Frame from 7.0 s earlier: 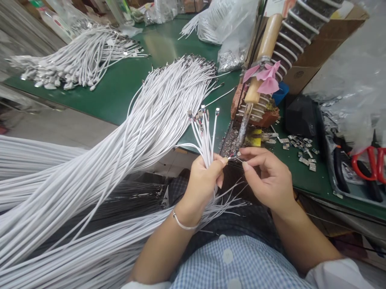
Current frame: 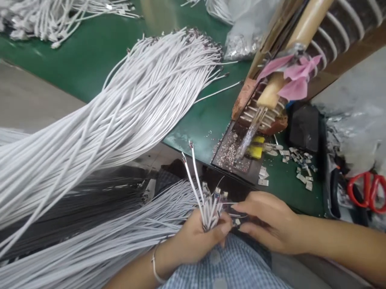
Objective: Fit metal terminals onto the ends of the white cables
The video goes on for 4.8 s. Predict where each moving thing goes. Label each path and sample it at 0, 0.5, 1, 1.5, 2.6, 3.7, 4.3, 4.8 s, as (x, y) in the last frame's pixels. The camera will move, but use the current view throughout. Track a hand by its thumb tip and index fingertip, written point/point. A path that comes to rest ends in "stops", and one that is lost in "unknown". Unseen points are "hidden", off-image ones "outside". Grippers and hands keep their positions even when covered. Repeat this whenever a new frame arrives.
bunch of white cables with metal terminals: (209, 214) (209, 224) (208, 217) (209, 219) (217, 207) (204, 204) (220, 201) (225, 197)
left hand: (229, 226)/(228, 234) (224, 232)/(228, 242) (218, 224)/(221, 237) (225, 231)/(226, 235) (228, 213)/(237, 222) (212, 208)/(214, 210) (226, 194)/(227, 208) (234, 198)/(233, 209)
right hand: (246, 228)/(235, 213) (246, 226)/(242, 235) (249, 227)/(249, 235) (243, 218)/(239, 222) (242, 220)/(240, 229) (243, 213)/(249, 223) (233, 234)/(231, 229) (234, 230)/(235, 229)

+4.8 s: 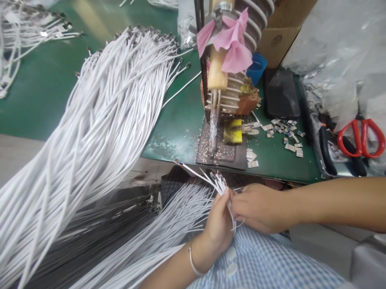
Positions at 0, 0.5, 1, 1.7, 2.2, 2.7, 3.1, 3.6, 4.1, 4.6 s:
bunch of white cables with metal terminals: (222, 190) (214, 205) (214, 206) (216, 206) (218, 209) (182, 196) (184, 178) (182, 173) (180, 173) (185, 180)
thin solder wire: hidden hidden hidden hidden hidden (221, 205) (223, 170) (223, 166) (222, 167) (222, 176)
left hand: (229, 189)/(231, 200) (223, 204)/(225, 211) (219, 207)/(228, 212) (220, 207)/(228, 215) (224, 215)/(227, 216) (200, 194)/(203, 195) (203, 175)/(205, 178) (202, 170)/(203, 176) (201, 171)/(203, 177) (204, 179)/(204, 183)
right hand: (238, 219)/(239, 217) (233, 202)/(237, 207) (235, 201)/(239, 208) (237, 199)/(231, 204) (237, 199)/(238, 198) (240, 201)/(237, 214) (239, 173)/(239, 180) (238, 171)/(237, 177) (237, 172)/(234, 179) (236, 179)/(234, 185)

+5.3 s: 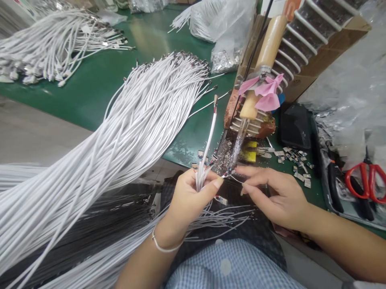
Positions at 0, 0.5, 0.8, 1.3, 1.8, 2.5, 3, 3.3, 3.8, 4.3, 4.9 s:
bunch of white cables with metal terminals: (201, 177) (199, 186) (205, 205) (208, 226) (208, 229) (205, 218) (204, 217) (204, 217) (210, 223) (216, 228) (222, 234)
thin solder wire: (237, 181) (235, 190) (238, 225) (226, 232) hidden hidden hidden hidden hidden hidden hidden
left hand: (219, 181)/(217, 187) (217, 189)/(215, 196) (213, 210)/(220, 212) (215, 231)/(224, 238) (215, 235)/(229, 238) (223, 222)/(219, 228) (220, 220)/(217, 225) (221, 221)/(216, 227) (227, 229)/(221, 234) (223, 232)/(228, 244) (229, 239)/(243, 243)
right hand: (249, 187)/(247, 192) (249, 196)/(246, 200) (254, 225)/(252, 232) (229, 241)/(240, 230) (224, 224)/(234, 226) (229, 225)/(233, 224) (230, 226)/(233, 223) (229, 224)/(234, 224) (227, 226)/(227, 218) (227, 222)/(234, 226) (234, 220)/(239, 221)

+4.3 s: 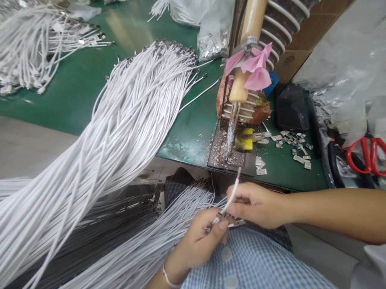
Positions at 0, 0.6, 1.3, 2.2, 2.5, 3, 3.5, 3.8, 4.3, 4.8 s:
bunch of white cables with metal terminals: (217, 220) (223, 225) (221, 223) (187, 198) (188, 192) (189, 189) (188, 189) (188, 190) (212, 205) (210, 212)
thin solder wire: hidden hidden hidden (224, 182) (230, 171) (234, 166) (234, 169) (233, 171) hidden hidden
left hand: (225, 223)/(231, 233) (231, 228)/(245, 230) (230, 225)/(245, 239) (195, 194)/(198, 212) (198, 188)/(199, 207) (200, 183)/(201, 202) (199, 184)/(201, 204) (200, 185)/(200, 204) (221, 203)/(233, 208) (224, 215)/(225, 216)
right hand: (226, 213)/(235, 216) (232, 210)/(238, 211) (232, 219)/(239, 216) (237, 184)/(241, 188) (239, 174)/(245, 179) (243, 169)/(249, 175) (245, 173)/(249, 178) (243, 173)/(246, 178) (241, 210)/(241, 216) (239, 208)/(239, 215)

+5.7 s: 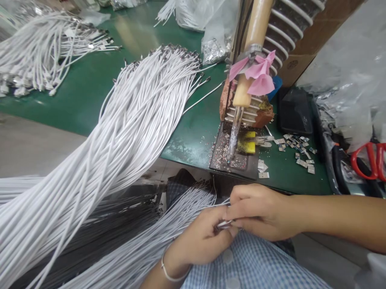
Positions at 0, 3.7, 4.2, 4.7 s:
bunch of white cables: hidden (107, 210) (106, 167) (166, 207)
left hand: (235, 227)/(238, 231) (127, 259)/(101, 272) (128, 175)/(126, 167) (179, 221)/(179, 216)

